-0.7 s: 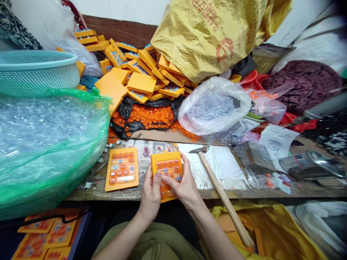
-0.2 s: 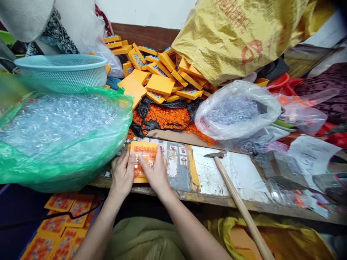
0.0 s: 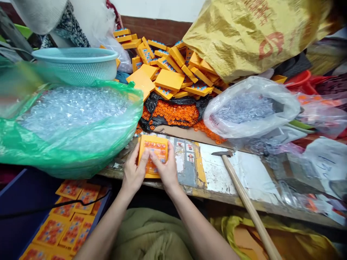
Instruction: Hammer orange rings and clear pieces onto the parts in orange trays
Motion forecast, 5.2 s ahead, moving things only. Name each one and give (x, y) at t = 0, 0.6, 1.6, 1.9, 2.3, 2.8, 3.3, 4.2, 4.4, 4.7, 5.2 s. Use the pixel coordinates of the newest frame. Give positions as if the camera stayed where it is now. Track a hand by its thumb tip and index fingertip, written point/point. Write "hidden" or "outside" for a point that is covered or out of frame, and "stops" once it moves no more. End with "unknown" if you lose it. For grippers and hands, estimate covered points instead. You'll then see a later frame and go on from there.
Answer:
orange tray with orange rings fitted: (153, 155) outside hidden hidden hidden hidden hidden hidden hidden hidden hidden
orange tray with orange rings fitted: (122, 187) (90, 225) hidden hidden hidden hidden hidden hidden hidden hidden hidden
orange tray with blue parts: (170, 80) (170, 80) (170, 80) (170, 80) (170, 80) (170, 80) (170, 77) (172, 157) (162, 157) (167, 159) (163, 158)
orange tray with blue parts: hidden hidden hidden hidden hidden hidden (169, 60) (216, 156) (197, 167) stops
hammer with wooden handle: (246, 200) (246, 200) (246, 200) (246, 200) (246, 200) (246, 200) (246, 200) (246, 200) (246, 200) (246, 200) (239, 178)
left hand: (146, 150)/(142, 141) outside/(76, 229) unknown
right hand: (151, 152)/(167, 140) outside/(105, 227) (145, 175)/(137, 167) unknown

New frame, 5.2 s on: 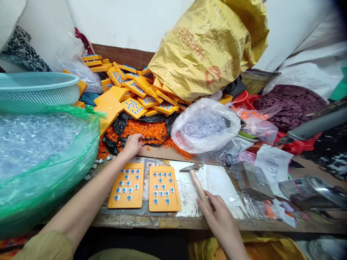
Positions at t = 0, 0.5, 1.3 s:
hammer with wooden handle: (204, 198) (202, 198) (175, 194)
left hand: (143, 145)/(146, 142) (151, 165)/(155, 157) (156, 178)/(156, 157)
right hand: (201, 199)/(202, 193) (199, 206)/(198, 190) (179, 207)/(174, 188)

